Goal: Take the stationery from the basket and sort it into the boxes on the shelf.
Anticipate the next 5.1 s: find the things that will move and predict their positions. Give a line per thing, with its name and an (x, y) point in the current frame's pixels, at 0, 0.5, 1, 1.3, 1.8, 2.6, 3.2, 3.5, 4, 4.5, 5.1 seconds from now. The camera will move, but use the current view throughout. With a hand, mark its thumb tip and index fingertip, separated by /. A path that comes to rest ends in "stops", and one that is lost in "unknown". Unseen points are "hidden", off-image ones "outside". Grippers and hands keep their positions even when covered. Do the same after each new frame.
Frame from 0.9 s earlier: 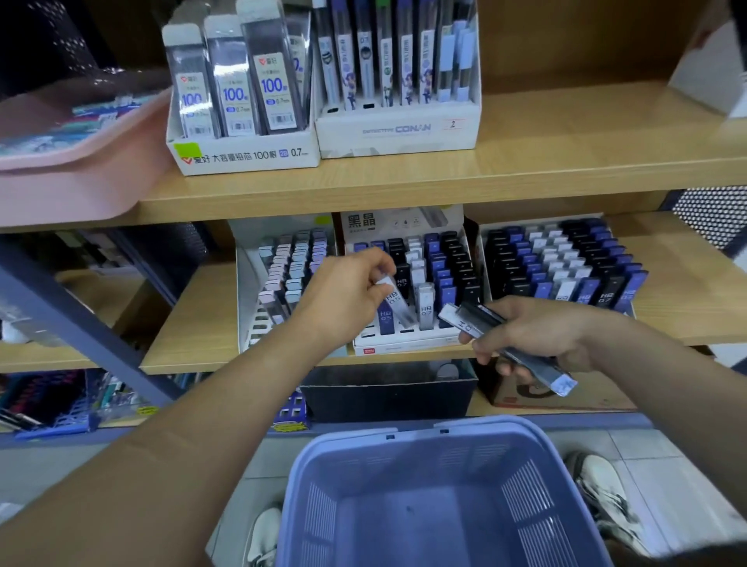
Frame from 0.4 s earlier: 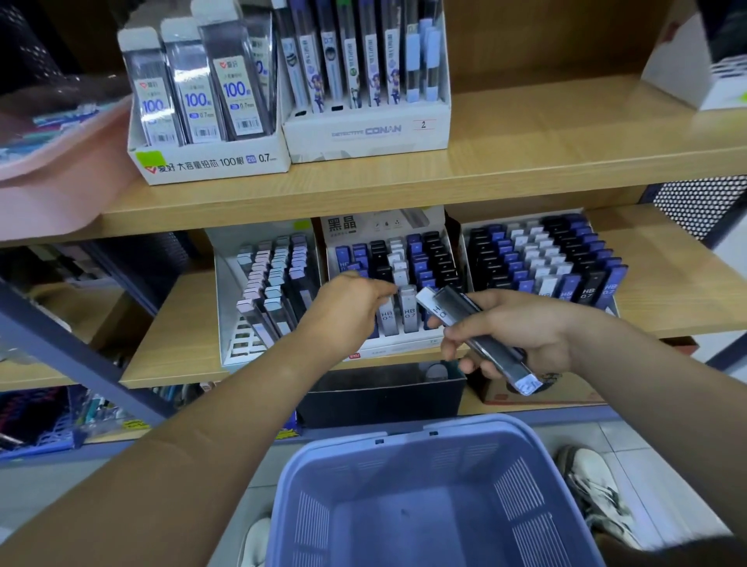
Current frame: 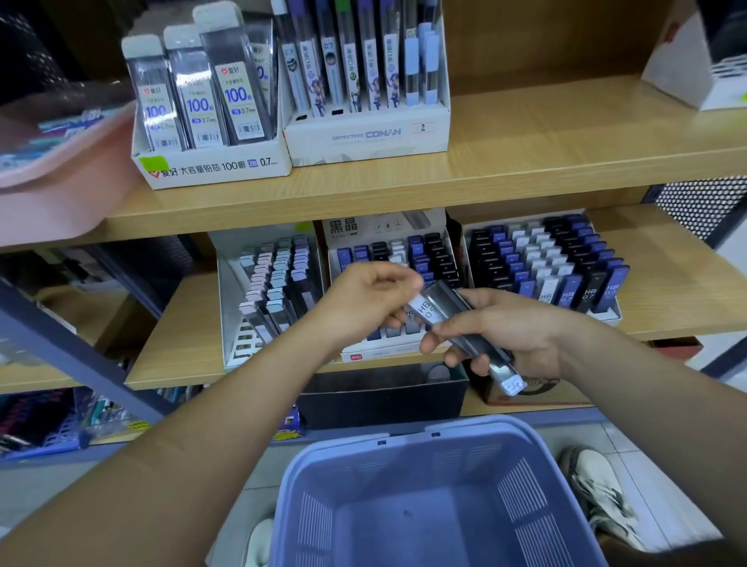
white HB lead case: (430, 311) (367, 273) (375, 291) hidden hidden hidden hidden hidden hidden hidden hidden
slim dark lead case with lilac cap: (475, 339) (490, 322) (473, 322) (473, 322) (453, 303) (390, 294) (294, 299) (292, 299) (303, 306) hidden hidden
black HB lead case: hidden hidden hidden hidden (473, 317) (449, 338) (380, 319) (393, 352) (393, 350) (390, 344) (389, 339)
left hand: (415, 283)/(422, 284) (339, 249)/(346, 233) (366, 279)/(379, 267) (382, 285)/(387, 276) (434, 297)/(421, 297) (354, 279)/(362, 287) (258, 275)/(271, 256) (280, 284)/(290, 264) (288, 286)/(302, 273) (294, 275)/(308, 270) (362, 345)/(373, 345)
right hand: (428, 328)/(418, 317) (456, 308)/(441, 300) (441, 314)/(425, 302) (439, 313)/(425, 304) (439, 286)/(427, 272) (422, 276)/(407, 293) (359, 315)/(358, 329) (369, 329)/(361, 335) (372, 326)/(359, 337) (369, 322)/(362, 327) (379, 332)/(378, 322)

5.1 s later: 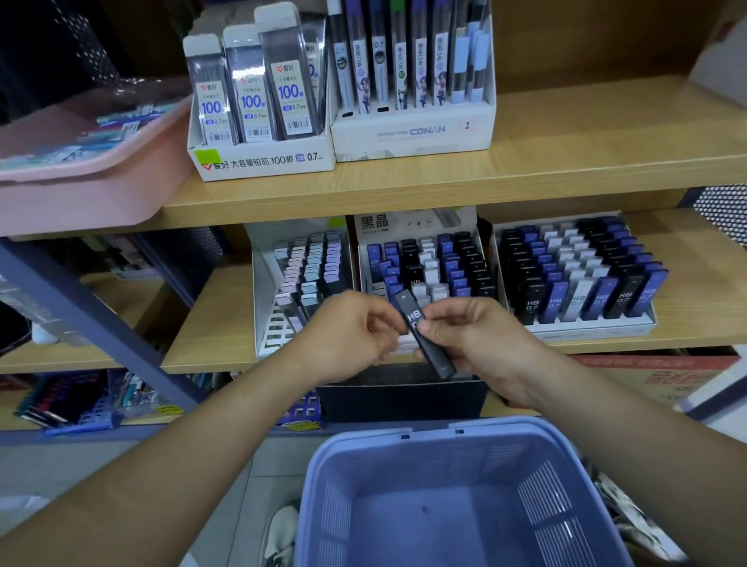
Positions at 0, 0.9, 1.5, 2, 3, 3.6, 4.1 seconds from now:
black HB lead case: (423, 333) (384, 264) (413, 275) (414, 274) hidden hidden hidden
left hand: (395, 338)/(406, 338) (361, 251)/(364, 238) (405, 271)/(407, 255) (411, 265)/(414, 255) (416, 271)/(412, 248) (442, 277)/(433, 247) (416, 263)/(405, 239)
right hand: (412, 326)/(412, 316) (484, 348)/(475, 324) (491, 336)/(479, 315) (491, 338)/(479, 318) (481, 353)/(472, 318) (481, 358)/(473, 323) (486, 358)/(476, 320)

